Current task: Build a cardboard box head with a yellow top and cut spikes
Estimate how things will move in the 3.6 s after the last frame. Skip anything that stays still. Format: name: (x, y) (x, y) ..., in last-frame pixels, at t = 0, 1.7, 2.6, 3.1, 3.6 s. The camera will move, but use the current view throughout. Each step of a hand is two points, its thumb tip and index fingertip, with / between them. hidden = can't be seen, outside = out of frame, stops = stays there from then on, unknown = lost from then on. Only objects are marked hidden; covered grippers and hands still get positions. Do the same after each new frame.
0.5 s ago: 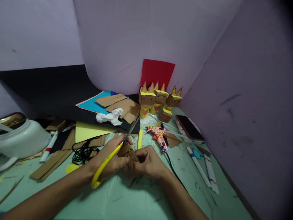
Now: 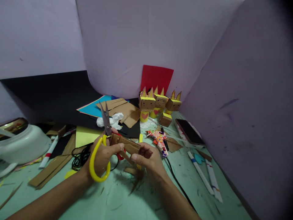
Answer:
yellow-handled scissors: (105, 139) hidden hidden (122, 154) (116, 144)
small brown cardboard piece: (128, 146) (149, 137) (147, 140) (148, 139) (139, 152)
right hand: (130, 157)/(132, 149) (150, 142)/(148, 142) (148, 144)/(144, 143) (149, 143)/(147, 145) (140, 154)/(138, 154)

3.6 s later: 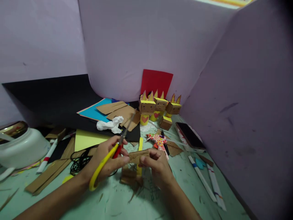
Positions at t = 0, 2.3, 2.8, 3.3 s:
yellow-handled scissors: (116, 149) (124, 165) hidden hidden
small brown cardboard piece: (139, 156) (152, 146) stops
left hand: (131, 161)/(127, 148) (122, 167)/(133, 160) unknown
right hand: (140, 159)/(138, 159) (152, 148)/(151, 144) (153, 148)/(151, 145) (151, 149)/(149, 146)

